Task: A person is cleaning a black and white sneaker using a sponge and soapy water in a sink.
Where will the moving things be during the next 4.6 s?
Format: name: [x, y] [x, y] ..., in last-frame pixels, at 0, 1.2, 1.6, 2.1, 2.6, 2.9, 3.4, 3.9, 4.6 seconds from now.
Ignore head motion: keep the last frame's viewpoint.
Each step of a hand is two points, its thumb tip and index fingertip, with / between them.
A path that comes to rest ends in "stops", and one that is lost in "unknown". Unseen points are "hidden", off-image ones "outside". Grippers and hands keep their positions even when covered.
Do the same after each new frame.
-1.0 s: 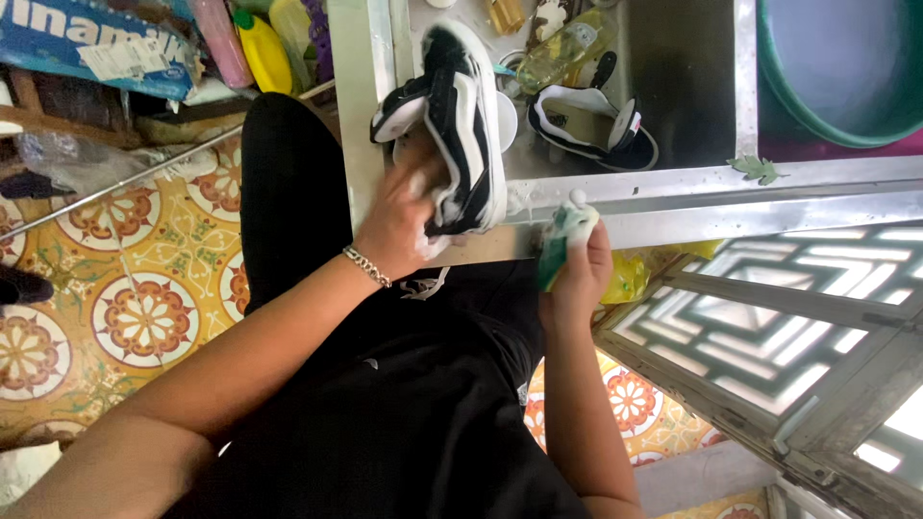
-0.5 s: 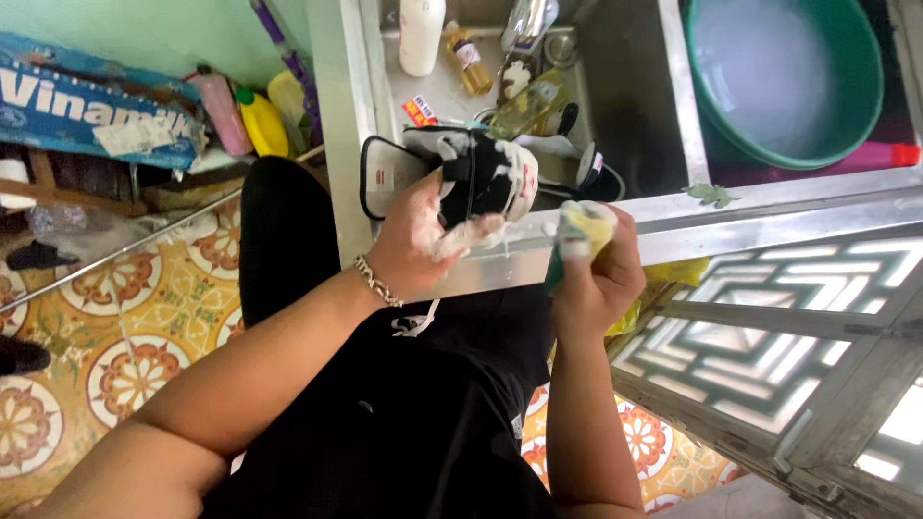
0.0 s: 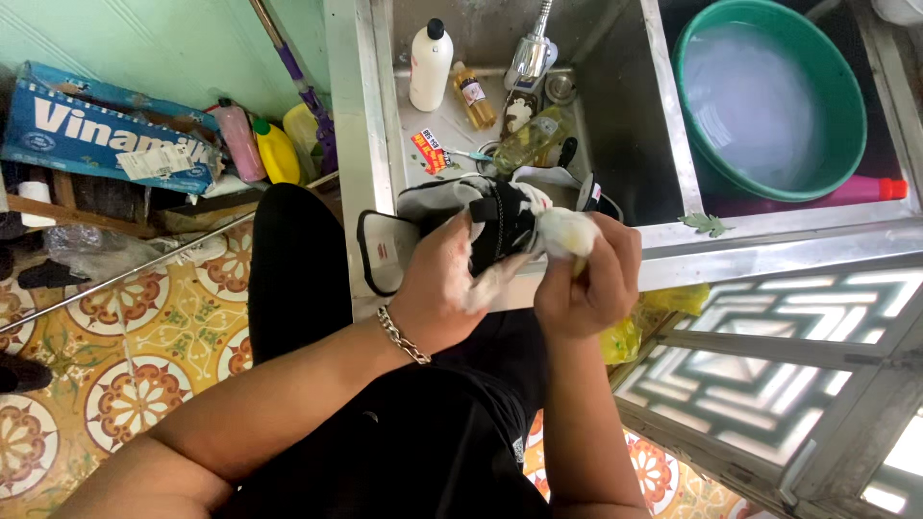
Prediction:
black and white sneaker: [464, 223] [458, 203] [472, 193] [444, 273] [435, 281] [437, 280] [437, 282] [437, 279] [456, 150]
soapy yellow-green sponge: [568, 238] [513, 264] [555, 260] [539, 244] [500, 255] [504, 257] [530, 236] [492, 258] [610, 164]
left hand: [548, 242]/[526, 210] [500, 213]/[480, 184] [508, 194]/[467, 201] [516, 210]/[490, 221] [508, 218]/[482, 209] [504, 217]/[484, 219] [510, 217]/[484, 217] [505, 216]/[481, 217] [451, 66]/[448, 78]
right hand: [566, 229]/[570, 232] [508, 267]/[519, 267] [555, 260]/[565, 247] [540, 244]/[539, 235] [500, 255]/[499, 252] [508, 260]/[504, 258] [534, 241]/[528, 236] [500, 267]/[494, 272] [565, 148]/[577, 130]

